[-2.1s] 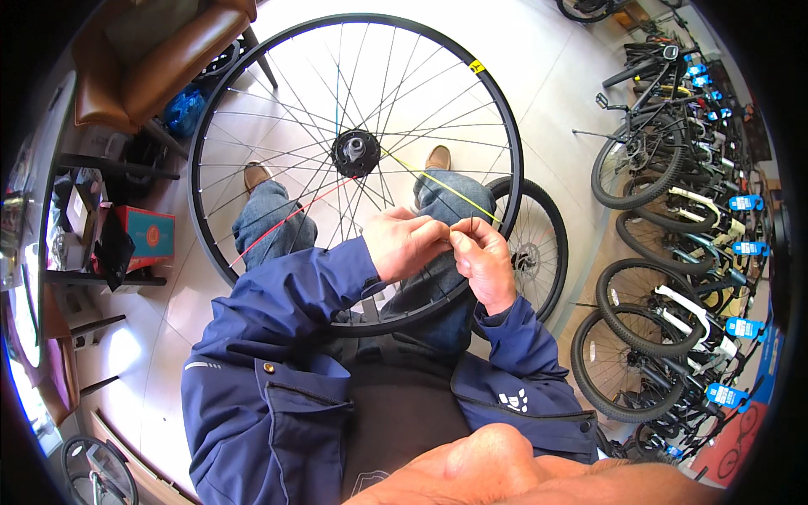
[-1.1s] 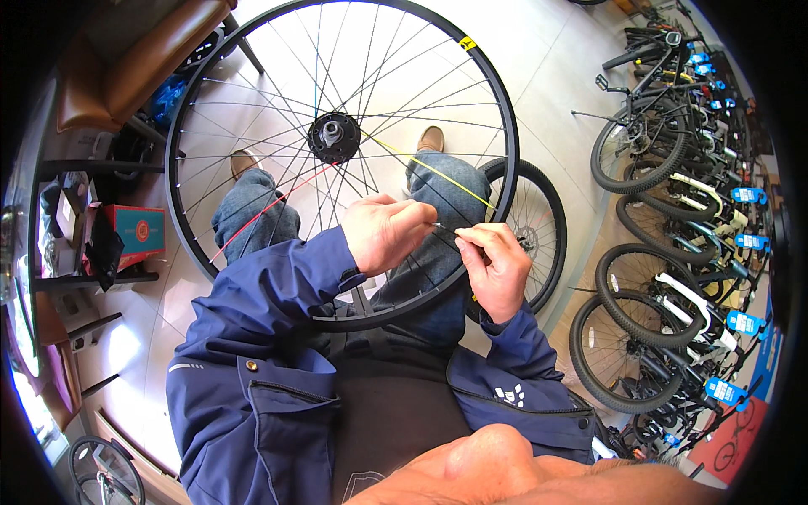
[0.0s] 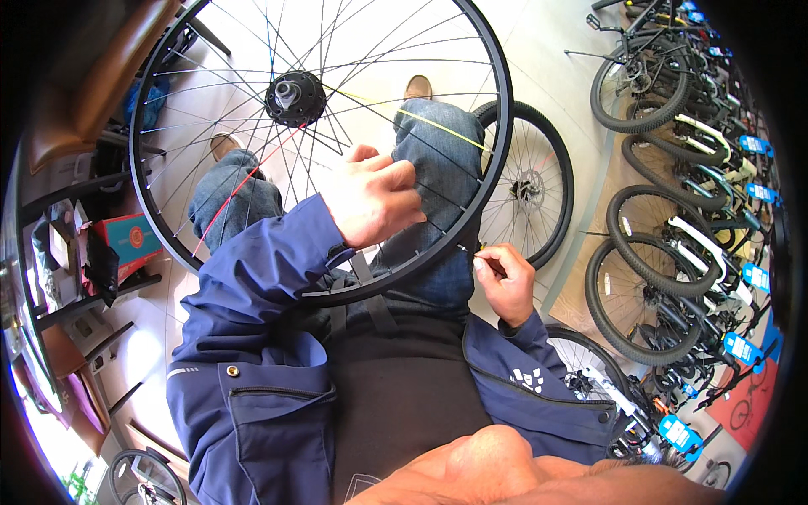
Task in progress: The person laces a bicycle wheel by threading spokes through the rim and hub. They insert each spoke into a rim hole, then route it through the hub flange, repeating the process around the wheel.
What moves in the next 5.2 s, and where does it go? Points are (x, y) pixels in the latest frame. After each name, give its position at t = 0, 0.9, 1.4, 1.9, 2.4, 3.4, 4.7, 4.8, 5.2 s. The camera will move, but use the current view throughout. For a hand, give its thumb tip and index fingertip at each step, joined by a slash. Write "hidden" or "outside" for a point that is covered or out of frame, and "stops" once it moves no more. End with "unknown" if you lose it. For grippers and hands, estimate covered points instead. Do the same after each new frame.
small silver spoke nipple: (461, 247) (439, 232) (439, 229) (438, 226) stops
right hand: (476, 259)/(479, 255) (461, 249)/(466, 247) (459, 246)/(466, 243) (458, 241)/(467, 239) (456, 240)/(468, 237) (454, 241)/(465, 237) (454, 234)/(464, 232) stops

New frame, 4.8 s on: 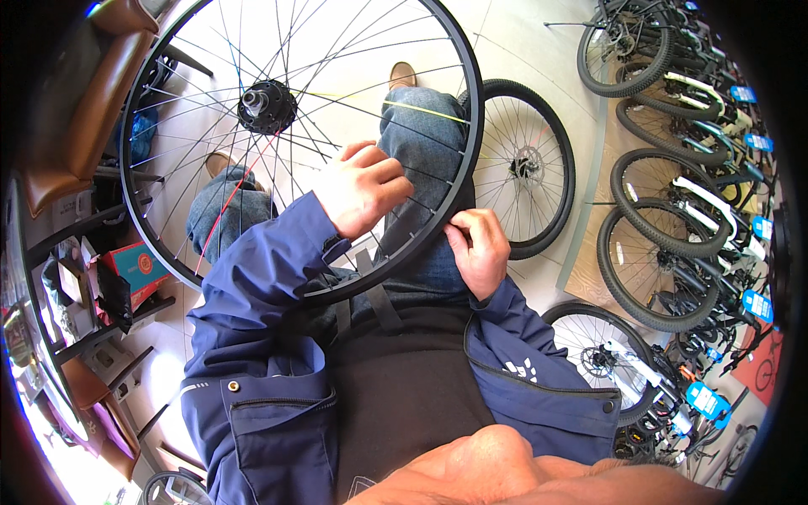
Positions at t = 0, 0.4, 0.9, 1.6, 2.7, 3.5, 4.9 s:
black bicycle wheel with red, yellow and blue spokes: (266, 107) (267, 108) (267, 107) (266, 107) (272, 106) (285, 106) (269, 103)
left hand: (398, 200)/(403, 190) (397, 199)/(403, 191) (396, 201)/(401, 190) (396, 201)/(401, 190) (430, 216)/(431, 206) (420, 213)/(430, 182) (276, 161)/(266, 173)
right hand: (448, 226)/(458, 221) (449, 223)/(458, 217) (449, 224)/(457, 217) (448, 225)/(458, 219) (452, 223)/(458, 218) (459, 224)/(466, 221) (491, 93)/(484, 102)

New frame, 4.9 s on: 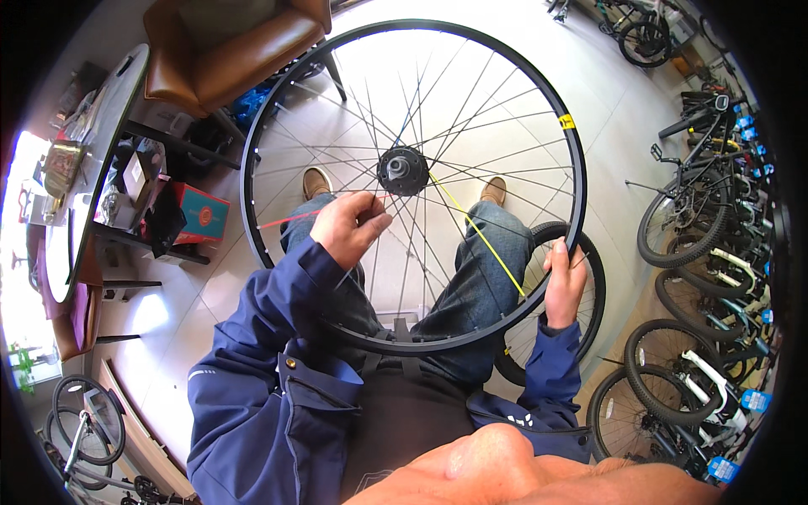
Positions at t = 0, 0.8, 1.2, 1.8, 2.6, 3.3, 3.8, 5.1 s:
black bicycle wheel with red, yellow and blue spokes: (403, 170) (442, 179) (433, 157) (405, 158) (412, 180) stops
black spoke with hooked end: hidden hidden hidden hidden (578, 239) (534, 169) (476, 167) (483, 167)
left hand: (386, 217)/(372, 221) (412, 225)/(381, 211) (409, 192)/(383, 180) (385, 172)/(375, 183) (369, 200)/(380, 203) (373, 202)/(382, 201) stops
right hand: (560, 241)/(552, 246) (530, 271)/(572, 225) (510, 236)/(528, 203) (674, 251)/(636, 234) (598, 236)/(579, 222) (520, 181)/(528, 147) (483, 176)/(467, 162) (411, 188)/(409, 177)

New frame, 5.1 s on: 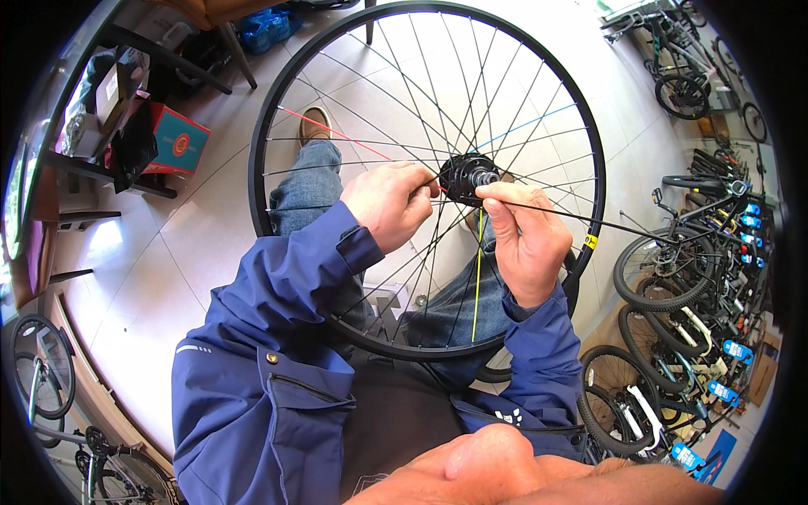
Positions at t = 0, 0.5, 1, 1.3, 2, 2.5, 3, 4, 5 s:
black bicycle wheel with red, yellow and blue spokes: (468, 178) (468, 178) (466, 178) (465, 178) (460, 179) (454, 176) stops
black spoke with hooked end: (574, 216) (571, 216) (569, 211) (564, 189) (536, 168) (511, 157) (492, 200) (503, 208) (518, 202)
left hand: (422, 190)/(427, 188) (420, 190)/(424, 189) (420, 190)/(425, 188) (417, 190)/(422, 188) (410, 190)/(418, 184) (399, 183)/(420, 179) (387, 175)/(410, 175) (377, 183)/(395, 176) (386, 211)/(410, 184)
right hand: (483, 199)/(489, 189) (479, 200)/(484, 190) (477, 198)/(481, 189) (479, 194)/(484, 180) (472, 185)/(470, 177) (462, 185)/(460, 176) (457, 202)/(449, 188) (476, 208)/(482, 192) (488, 195)/(491, 186)

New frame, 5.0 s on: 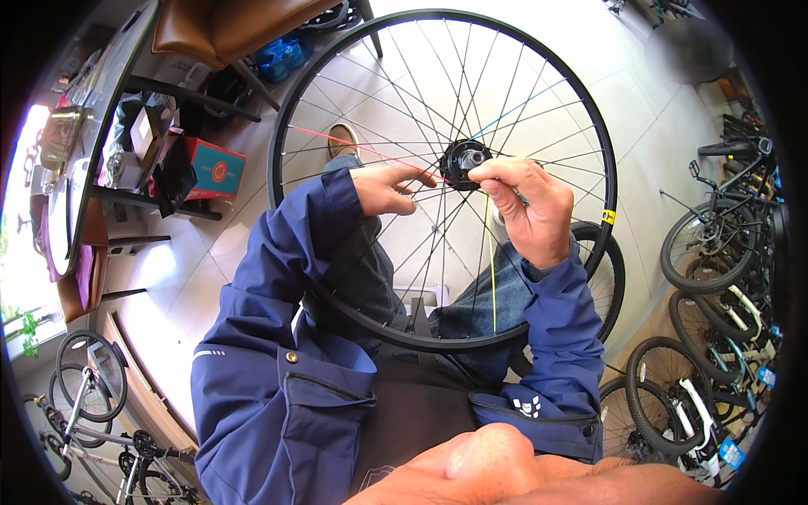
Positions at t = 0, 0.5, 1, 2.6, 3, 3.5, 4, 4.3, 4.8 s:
black spoke with hooked end: (516, 180) (522, 175) (543, 195) (476, 128) (467, 121) (463, 110) (430, 128) (453, 148) (461, 133)
left hand: (408, 209)/(431, 182) (413, 210)/(438, 184) (415, 211)/(441, 184) (414, 204)/(422, 183) (437, 229)/(436, 190) (444, 236)/(448, 190) (444, 234)/(444, 181) (450, 236)/(451, 188) (453, 235)/(449, 189)
right hand: (487, 178)/(488, 169) (524, 172)/(520, 161) (533, 191)/(523, 180) (457, 140)/(458, 129) (453, 136)/(455, 127) (454, 123)/(454, 117) (428, 149)/(429, 132) (445, 158)/(446, 146) (447, 149)/(453, 141)

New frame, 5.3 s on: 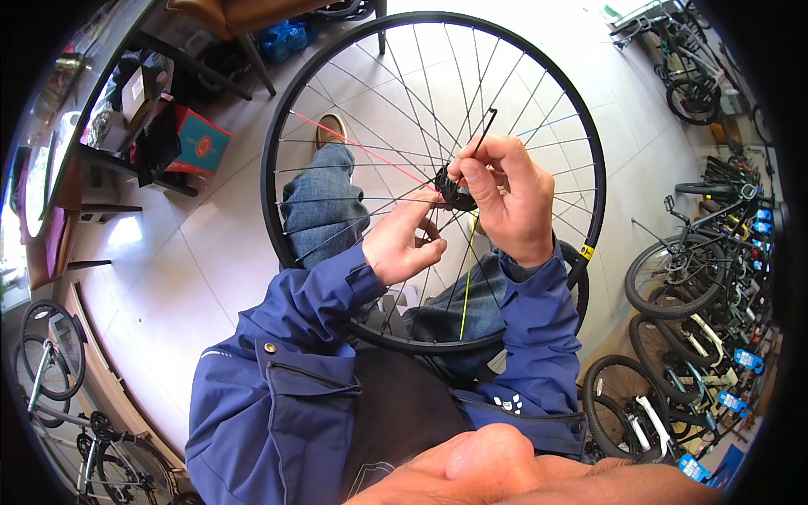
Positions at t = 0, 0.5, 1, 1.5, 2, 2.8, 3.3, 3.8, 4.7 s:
black spoke with hooked end: (477, 145) (480, 160) (497, 144) (490, 174) (482, 168) (469, 160) (470, 130) (475, 149) hidden
left hand: (442, 246)/(449, 196) (444, 243)/(452, 199) (441, 244)/(449, 200) (450, 228)/(451, 206) (440, 210)/(450, 204) (437, 228)/(448, 203) (432, 231)/(448, 203) (444, 219)/(456, 209) (440, 204)/(443, 216)
right hand: (463, 160)/(468, 154) (465, 171)/(467, 164) (471, 160)/(479, 148) (465, 183)/(472, 173) (449, 230)/(451, 220) (460, 179)/(465, 171) (456, 158)/(465, 149) (454, 166)/(457, 151) (407, 262)/(390, 252)

